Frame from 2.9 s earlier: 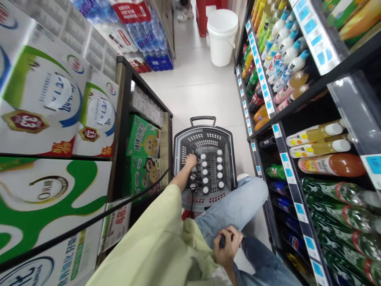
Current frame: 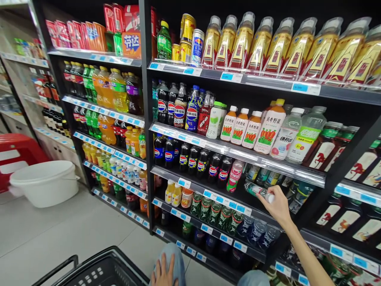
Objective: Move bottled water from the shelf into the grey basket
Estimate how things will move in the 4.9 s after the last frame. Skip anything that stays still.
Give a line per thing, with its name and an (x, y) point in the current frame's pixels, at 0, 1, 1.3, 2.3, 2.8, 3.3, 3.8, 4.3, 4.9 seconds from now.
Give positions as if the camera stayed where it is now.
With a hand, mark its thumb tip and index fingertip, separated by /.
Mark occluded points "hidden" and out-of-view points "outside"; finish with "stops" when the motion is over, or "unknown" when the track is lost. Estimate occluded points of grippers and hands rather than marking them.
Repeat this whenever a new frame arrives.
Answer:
clear water bottle with green label: (258, 191) (225, 249) (226, 262) (199, 261) (104, 269) outside outside outside hidden
left hand: (169, 281)/(173, 256) (199, 261)/(204, 247) unknown
right hand: (258, 192)/(268, 195) (232, 235)/(240, 236) (234, 239)/(238, 240) (198, 269)/(199, 248) outside outside outside outside outside

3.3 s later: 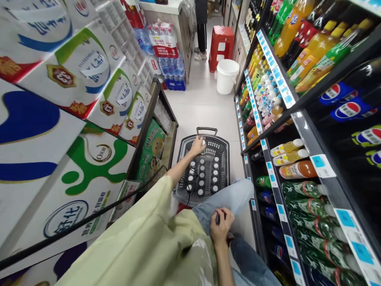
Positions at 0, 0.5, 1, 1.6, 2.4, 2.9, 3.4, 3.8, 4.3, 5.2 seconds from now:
clear water bottle with green label: (202, 145) (202, 153) (202, 159) hidden hidden hidden hidden hidden hidden hidden
clear water bottle with yellow label: hidden hidden hidden hidden outside outside outside outside hidden (251, 285)
small black remote: (218, 218) (217, 219) (215, 221) (215, 211) outside hidden hidden hidden hidden hidden
left hand: (205, 145)/(204, 141) (202, 156)/(203, 151) (205, 158)/(204, 153) (229, 187)/(231, 181) (245, 190)/(250, 178) (246, 188)/(250, 177) (248, 189)/(251, 179) (247, 188)/(251, 178) (244, 186)/(249, 176) (274, 274)/(272, 259)
right hand: (217, 213)/(215, 210) (216, 216)/(213, 212) (215, 219)/(212, 214) (215, 209)/(214, 206) outside outside outside outside unknown

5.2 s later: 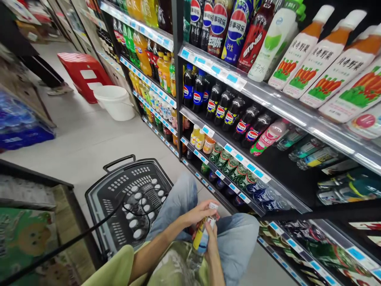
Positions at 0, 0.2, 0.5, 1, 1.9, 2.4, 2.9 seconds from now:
clear water bottle with yellow label: (203, 232) (205, 226) (193, 207) (171, 206) (141, 174) (151, 177) (151, 178)
left hand: (217, 211)/(219, 206) (211, 204)/(210, 199) (194, 191)/(191, 190) (171, 184)/(167, 187) (145, 173)/(143, 172) (153, 180)/(153, 178) (155, 174)/(153, 174)
right hand: (207, 221)/(206, 219) (201, 230)/(204, 219) (205, 220)/(203, 219) (190, 216)/(179, 237) (163, 231)/(164, 244) unknown

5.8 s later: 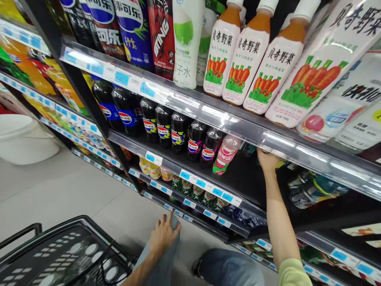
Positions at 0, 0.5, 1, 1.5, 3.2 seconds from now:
clear water bottle with green label: hidden (264, 195) outside hidden outside
left hand: (176, 222)/(172, 213) (180, 222)/(175, 214) (186, 230)/(181, 219) (189, 232)/(185, 220) outside
right hand: (258, 143)/(257, 145) (248, 197)/(252, 200) outside unknown

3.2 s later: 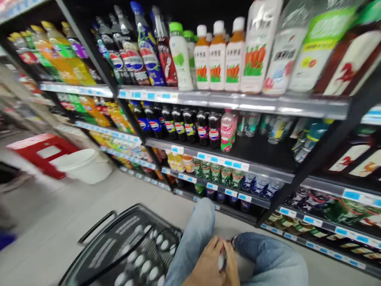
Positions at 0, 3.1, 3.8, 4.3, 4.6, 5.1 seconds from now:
clear water bottle with green label: (221, 261) outside (155, 273) (166, 270) (167, 269) (161, 266)
left hand: (218, 277)/(225, 246) (157, 279)/(147, 282) (165, 278)/(161, 273) (167, 270)/(171, 267) (167, 268)/(170, 270) (162, 266)/(163, 265)
right hand: (221, 256)/(219, 241) (226, 263)/(229, 262) (223, 266)/(228, 270) stops

